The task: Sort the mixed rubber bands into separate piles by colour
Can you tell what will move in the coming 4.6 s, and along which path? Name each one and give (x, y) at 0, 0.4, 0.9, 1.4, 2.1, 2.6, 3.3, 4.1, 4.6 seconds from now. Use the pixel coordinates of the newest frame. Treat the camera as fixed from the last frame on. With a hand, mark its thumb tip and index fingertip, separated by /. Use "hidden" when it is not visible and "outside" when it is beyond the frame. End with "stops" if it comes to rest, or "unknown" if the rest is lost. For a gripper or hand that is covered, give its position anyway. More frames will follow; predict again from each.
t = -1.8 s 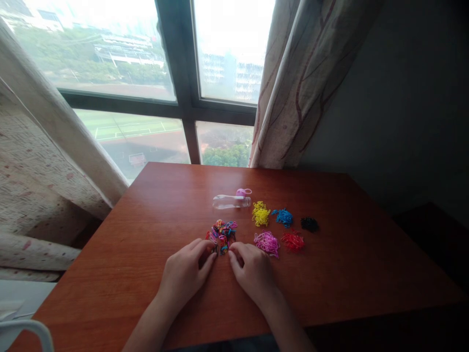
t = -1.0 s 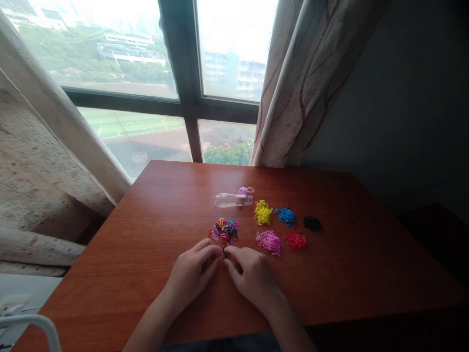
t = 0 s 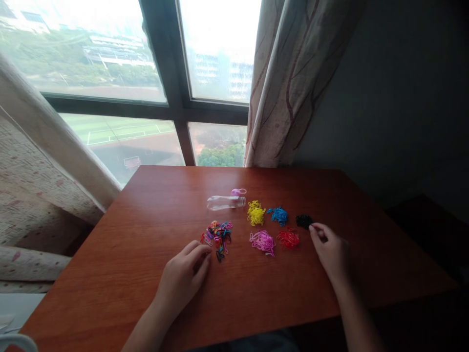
pink rubber band: hidden hidden hidden (228, 238) (256, 238) hidden hidden hidden hidden
left hand: (208, 256)/(212, 257) (208, 256)/(212, 258) (216, 259)/(219, 259) (225, 251)/(227, 253) (254, 241)/(255, 244) (244, 238)/(248, 240) (211, 255)/(215, 253) stops
right hand: (312, 227)/(312, 227) (313, 222)/(313, 222) (254, 261)/(249, 266) (250, 262)/(245, 267) (248, 269)/(244, 274) (249, 268)/(243, 273) (243, 264)/(237, 268) (226, 259)/(222, 263) (228, 259)/(223, 262)

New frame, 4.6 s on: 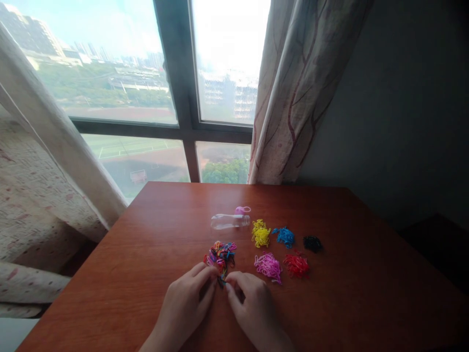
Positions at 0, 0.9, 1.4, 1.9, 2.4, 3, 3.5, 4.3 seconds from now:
black rubber band: (224, 282) (238, 276) (318, 244) hidden hidden hidden hidden hidden
blue rubber band: hidden (226, 279) (226, 279) (226, 279) (226, 279) (226, 279) (227, 278) (276, 245)
left hand: (212, 280)/(221, 280) (214, 280)/(220, 280) (214, 279)/(219, 279) (214, 281)/(220, 282) (216, 284)/(221, 284) (216, 285)/(220, 288) (221, 283)/(222, 286) (272, 245)/(273, 247)
right hand: (232, 285)/(226, 288) (245, 282)/(240, 285) (323, 245)/(323, 246) (280, 273)/(276, 272) (250, 294)/(243, 296) stops

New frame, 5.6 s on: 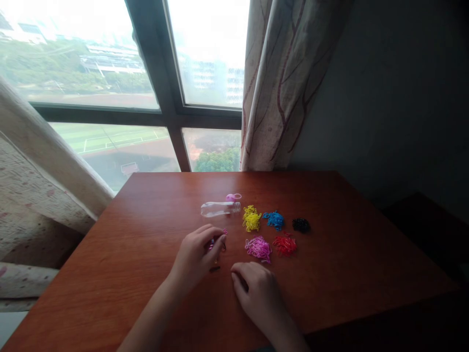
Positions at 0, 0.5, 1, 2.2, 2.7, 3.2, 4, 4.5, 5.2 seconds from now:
black rubber band: (215, 269) (218, 268) (237, 269) hidden hidden hidden hidden hidden hidden
left hand: (225, 237)/(226, 243) (210, 264)/(213, 266) (211, 265)/(213, 269) (212, 265)/(214, 269) (208, 263)/(212, 263) (213, 243)/(214, 235) (206, 259)/(211, 254) (193, 264)/(198, 258) (199, 262)/(204, 260)
right hand: (238, 275)/(232, 277) (224, 271)/(220, 274) (244, 273)/(240, 274) (308, 237)/(307, 236) (238, 273)/(232, 277) stops

